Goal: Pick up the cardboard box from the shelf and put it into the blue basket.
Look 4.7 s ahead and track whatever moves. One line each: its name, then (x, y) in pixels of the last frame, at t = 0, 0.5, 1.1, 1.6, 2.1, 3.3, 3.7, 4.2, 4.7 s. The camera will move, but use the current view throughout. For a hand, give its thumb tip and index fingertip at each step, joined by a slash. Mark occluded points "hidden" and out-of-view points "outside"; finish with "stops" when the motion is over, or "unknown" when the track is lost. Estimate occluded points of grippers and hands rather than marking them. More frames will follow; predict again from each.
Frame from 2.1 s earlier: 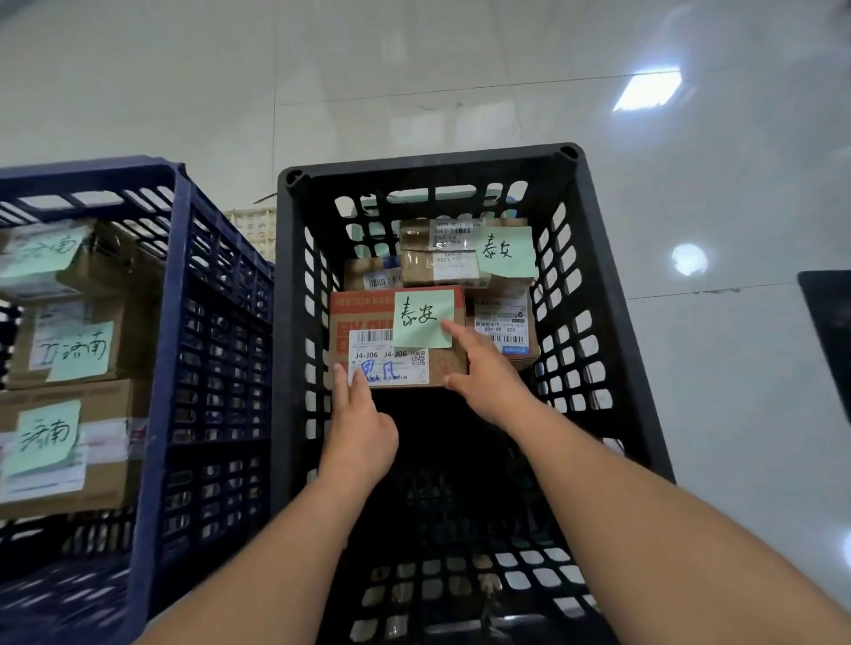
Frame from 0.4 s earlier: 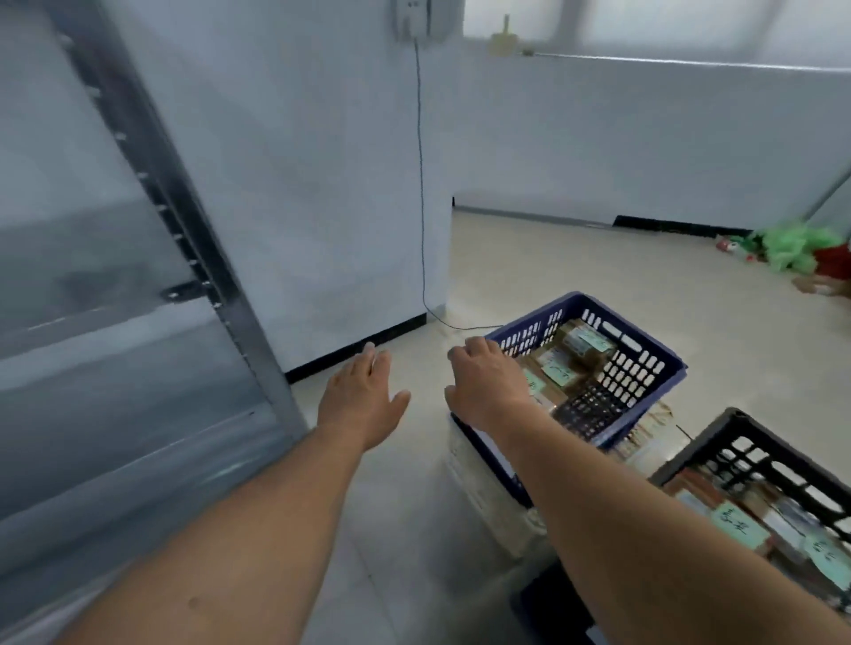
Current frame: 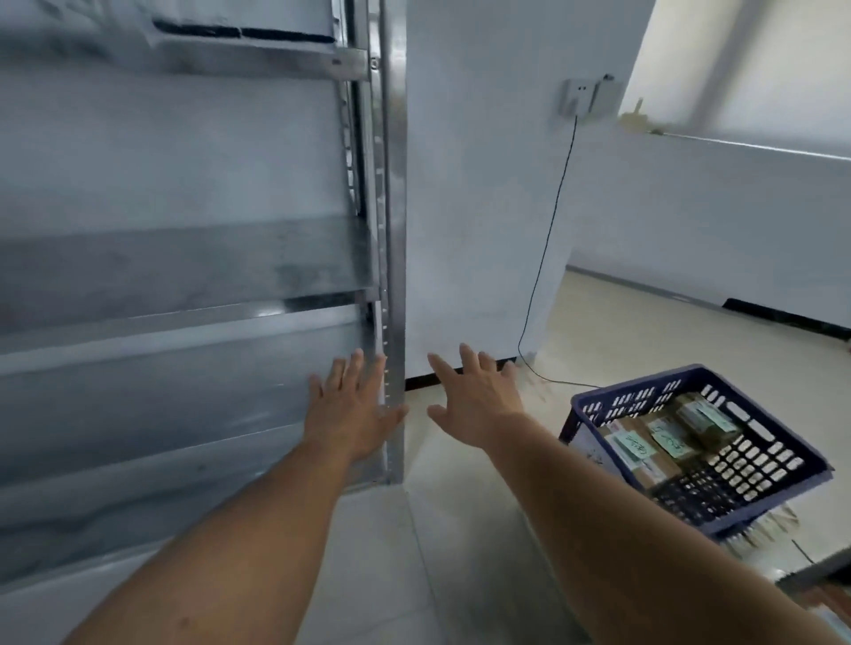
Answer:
cardboard box with magenta tape: hidden outside outside outside outside outside outside (186, 269) (328, 299)
left hand: (407, 398)/(378, 345) (72, 425)/(15, 378) outside outside outside outside outside (125, 217)/(144, 231) (294, 286)/(293, 283)
right hand: (427, 404)/(431, 348) (111, 404)/(127, 350) outside outside outside outside outside/(2, 177) (188, 219)/(193, 237) (330, 308)/(332, 302)

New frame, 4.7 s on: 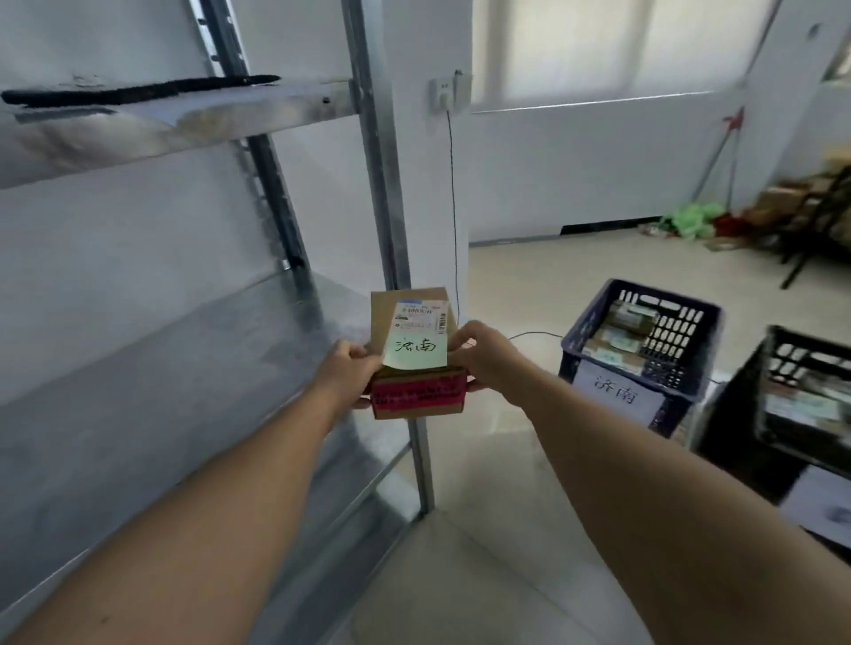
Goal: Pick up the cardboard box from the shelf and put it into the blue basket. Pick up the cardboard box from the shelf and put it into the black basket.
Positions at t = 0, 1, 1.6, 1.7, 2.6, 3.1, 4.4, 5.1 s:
cardboard box with magenta tape: (415, 352) (562, 302) (676, 290) (679, 297) (673, 334) (674, 341) (664, 354) (664, 354)
left hand: (385, 355)/(372, 354) (537, 336)/(536, 307) (657, 313)/(660, 288) (664, 318)/(666, 294) (654, 338)/(658, 327) (661, 340)/(661, 330) (632, 320)/(634, 311) (589, 367)/(597, 354)
right hand: (447, 358)/(450, 350) (571, 342)/(582, 318) (692, 316)/(698, 299) (699, 321)/(703, 305) (681, 346)/(685, 339) (685, 348)/(689, 344) (663, 346)/(664, 347) (634, 380)/(634, 374)

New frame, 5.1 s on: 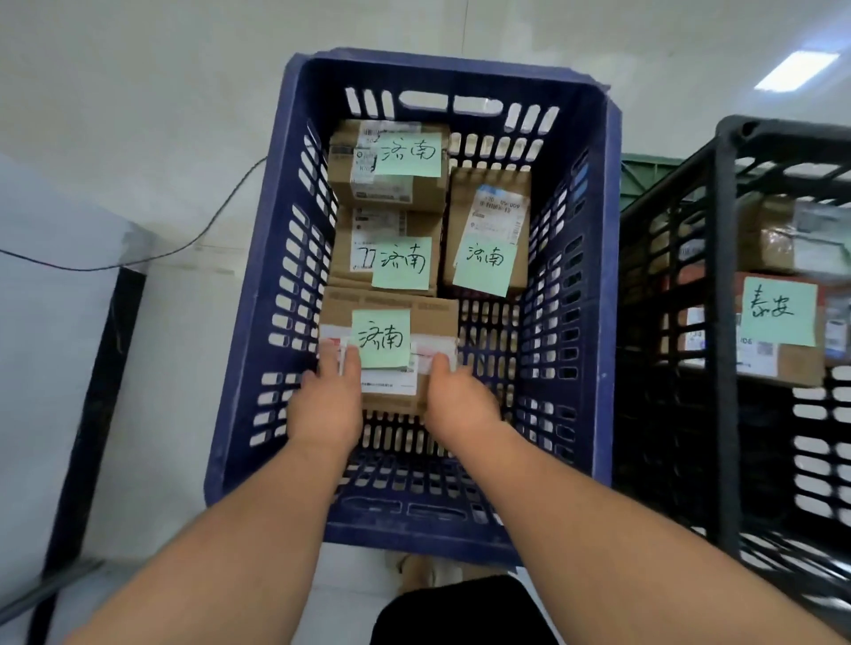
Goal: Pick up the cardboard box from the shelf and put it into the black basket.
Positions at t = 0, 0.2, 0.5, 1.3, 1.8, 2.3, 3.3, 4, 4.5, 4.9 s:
left hand: (338, 402)/(348, 341) (333, 386)/(338, 327) (344, 381)/(325, 302) unknown
right hand: (440, 405)/(437, 364) (434, 408)/(431, 362) (415, 379)/(410, 323) unknown

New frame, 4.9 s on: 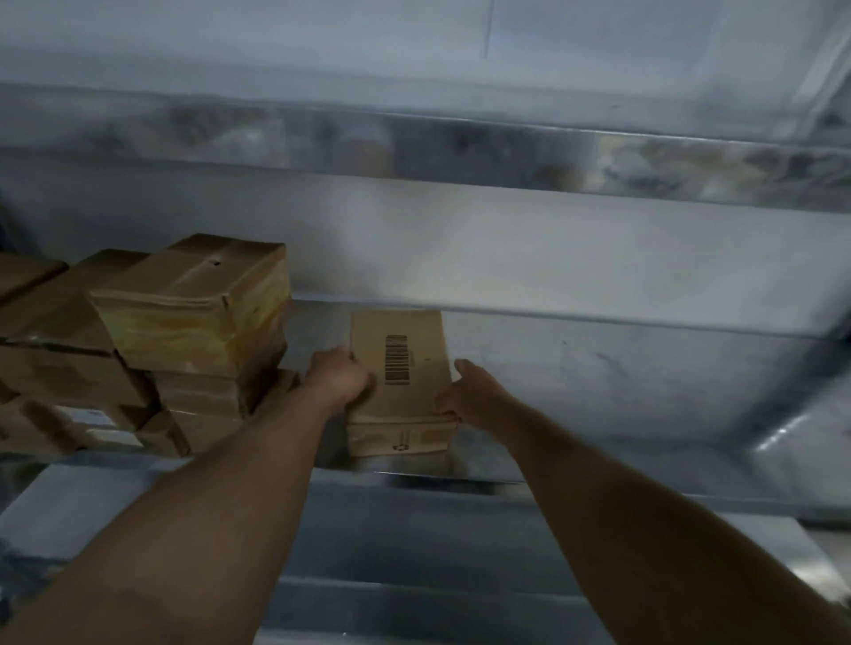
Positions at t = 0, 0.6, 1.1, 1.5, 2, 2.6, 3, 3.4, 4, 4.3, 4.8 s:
cardboard box with printed barcode and pink note: (399, 379) (576, 382) outside outside outside hidden hidden hidden hidden hidden hidden
left hand: (367, 376)/(358, 361) (533, 299)/(528, 328) outside outside outside outside unknown
right hand: (437, 402)/(446, 370) (689, 327)/(625, 380) outside outside outside unknown

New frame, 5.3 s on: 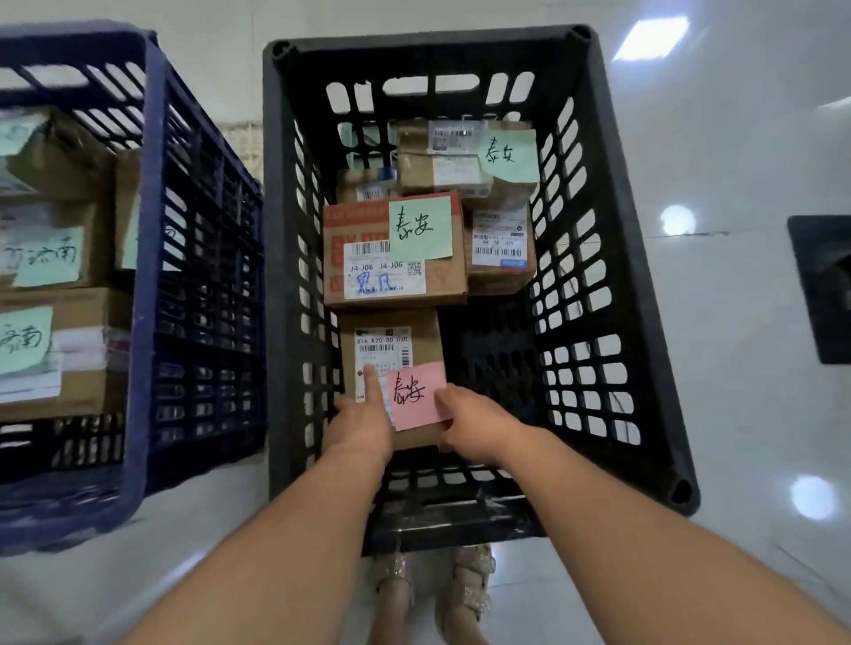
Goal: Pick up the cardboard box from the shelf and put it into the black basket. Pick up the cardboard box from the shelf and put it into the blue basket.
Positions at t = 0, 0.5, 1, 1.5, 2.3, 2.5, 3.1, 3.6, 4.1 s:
cardboard box with printed barcode and pink note: (394, 376) (383, 395) stops
left hand: (379, 421)/(362, 364) (394, 413)/(385, 362) outside/(82, 593) unknown
right hand: (442, 435)/(433, 401) (466, 414)/(466, 381) outside/(357, 550) unknown

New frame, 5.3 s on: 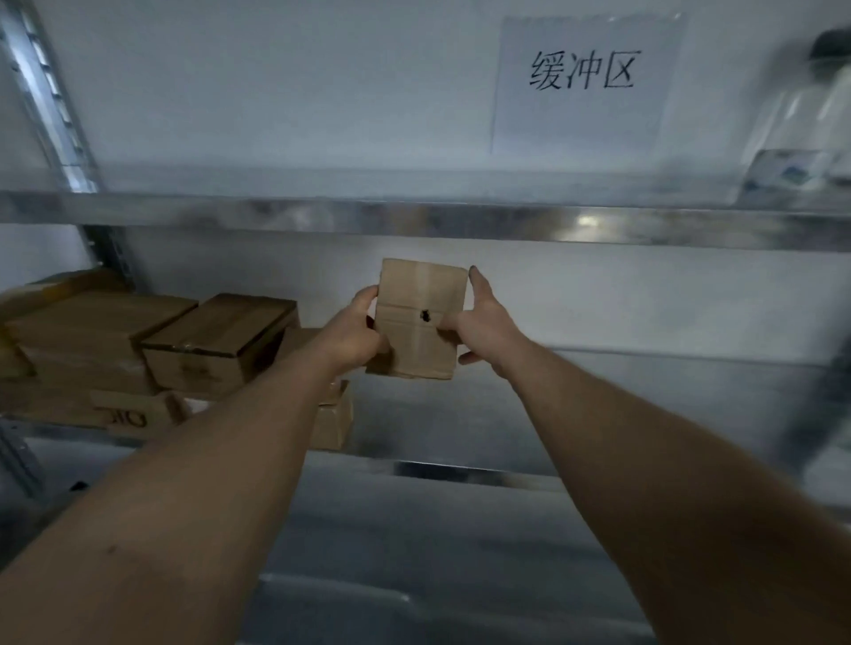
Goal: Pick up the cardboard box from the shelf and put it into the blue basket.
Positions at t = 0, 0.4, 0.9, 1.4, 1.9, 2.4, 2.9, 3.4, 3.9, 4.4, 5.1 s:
small cardboard box with yellowish tape and green note: (419, 319) (567, 388) (783, 461) outside outside outside hidden hidden outside outside outside
left hand: (393, 344)/(388, 288) (553, 350)/(531, 362) (779, 458)/(773, 432) outside outside outside outside unknown
right hand: (440, 321)/(471, 266) (621, 337)/(626, 354) outside outside outside outside unknown

